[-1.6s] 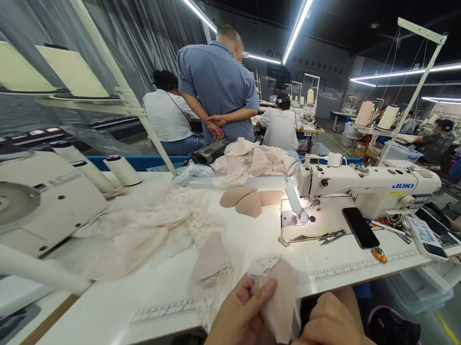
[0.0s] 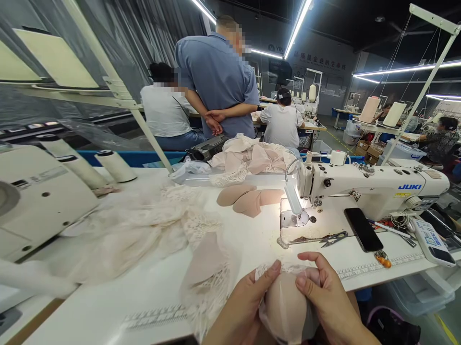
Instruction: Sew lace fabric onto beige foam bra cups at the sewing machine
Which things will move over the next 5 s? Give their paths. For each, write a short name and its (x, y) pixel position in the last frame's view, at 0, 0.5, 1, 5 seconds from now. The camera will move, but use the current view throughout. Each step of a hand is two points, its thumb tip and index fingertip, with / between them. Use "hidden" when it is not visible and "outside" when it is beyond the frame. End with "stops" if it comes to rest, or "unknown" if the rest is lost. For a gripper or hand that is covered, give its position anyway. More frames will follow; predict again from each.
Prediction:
beige foam cup with lace: (286, 305) (284, 293) (279, 268) (299, 230)
left hand: (285, 259)/(295, 260) (285, 258)/(293, 257) (276, 242)/(276, 245) (293, 224)/(298, 233)
right hand: (298, 276)/(300, 258) (300, 265)/(300, 253) (290, 291)/(295, 252) (315, 224)/(306, 226)

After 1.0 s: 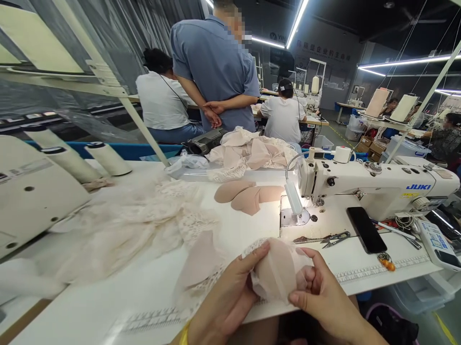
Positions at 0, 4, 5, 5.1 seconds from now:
beige foam cup with lace: (278, 271) (300, 229) (279, 261) (283, 258)
left hand: (275, 243)/(275, 246) (293, 223)/(298, 232) (267, 248)/(270, 258) (274, 235)/(279, 243)
right hand: (289, 297)/(295, 252) (316, 223)/(307, 225) (288, 273)/(296, 277) (286, 275)/(296, 275)

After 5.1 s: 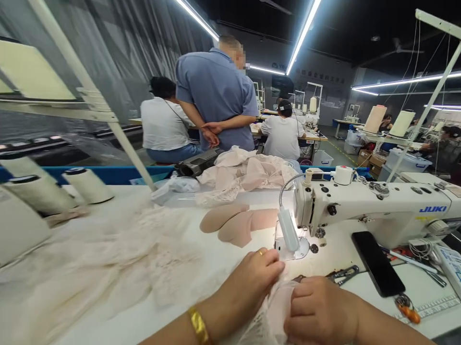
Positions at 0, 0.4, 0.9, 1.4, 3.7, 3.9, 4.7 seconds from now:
beige foam cup with lace: (280, 309) (285, 289) (284, 277) (267, 238) hidden hidden hidden
sheer cream lace piece: hidden hidden hidden hidden (134, 280) (130, 208) outside
small metal scissors: (344, 274) (344, 274) (344, 274) (344, 274) (344, 274) (344, 279) (271, 315)
left hand: (269, 275)/(275, 286) (293, 249)/(291, 262) (287, 248)/(284, 263) (281, 269)/(288, 275) (172, 221)/(175, 212) (111, 175)/(116, 176) outside/(276, 266)
right hand: (283, 337)/(297, 336) (291, 310)/(298, 314) (291, 284)/(293, 294) (304, 270)/(298, 273) unknown

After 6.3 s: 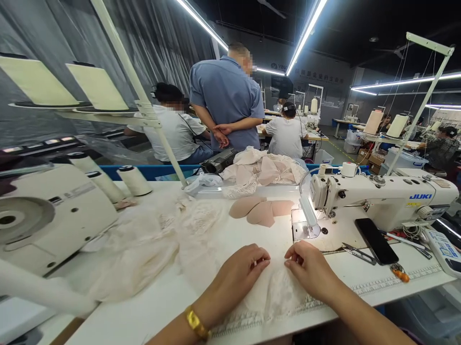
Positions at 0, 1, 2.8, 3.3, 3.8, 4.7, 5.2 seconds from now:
sheer cream lace piece: (274, 287) (275, 268) (287, 226) (288, 224) (293, 229) (293, 232) (284, 253)
beige foam bra cup: (261, 214) (262, 215) (299, 244) (302, 243) (302, 245) (301, 244) (289, 253)
left hand: (267, 257)/(268, 266) (268, 204)/(270, 203) unknown
right hand: (290, 262)/(287, 263) (291, 244)/(298, 241) (316, 243)/(308, 248) (317, 242)/(310, 248) (320, 240)/(311, 240) (320, 238)/(314, 242) (297, 258)/(300, 243)

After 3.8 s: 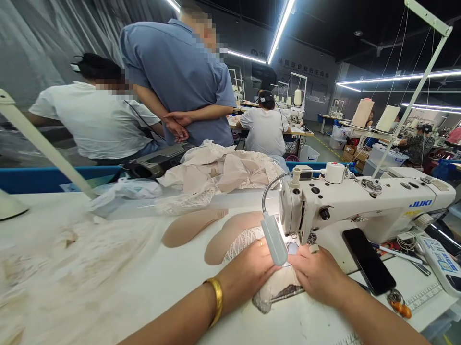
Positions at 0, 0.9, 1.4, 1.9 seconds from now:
sheer cream lace piece: (263, 259) (264, 262) (241, 311) outside
beige foam bra cup: (278, 276) (277, 274) (251, 306) (260, 343)
left hand: (282, 257)/(288, 266) (271, 247)/(274, 259) unknown
right hand: (302, 267)/(290, 269) (301, 265)/(293, 272) (261, 321)/(270, 284) (297, 309)/(282, 275)

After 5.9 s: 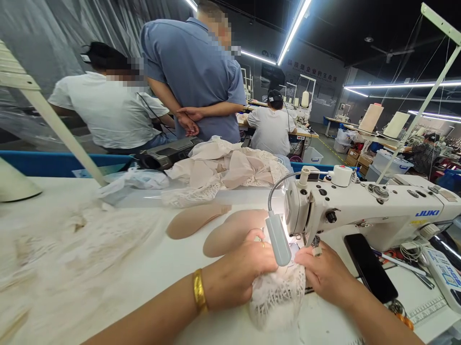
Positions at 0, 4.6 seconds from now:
sheer cream lace piece: (278, 290) (283, 276)
left hand: (273, 282)/(274, 286) (274, 268)/(276, 279)
right hand: (311, 266)/(297, 269) (301, 270)/(290, 276)

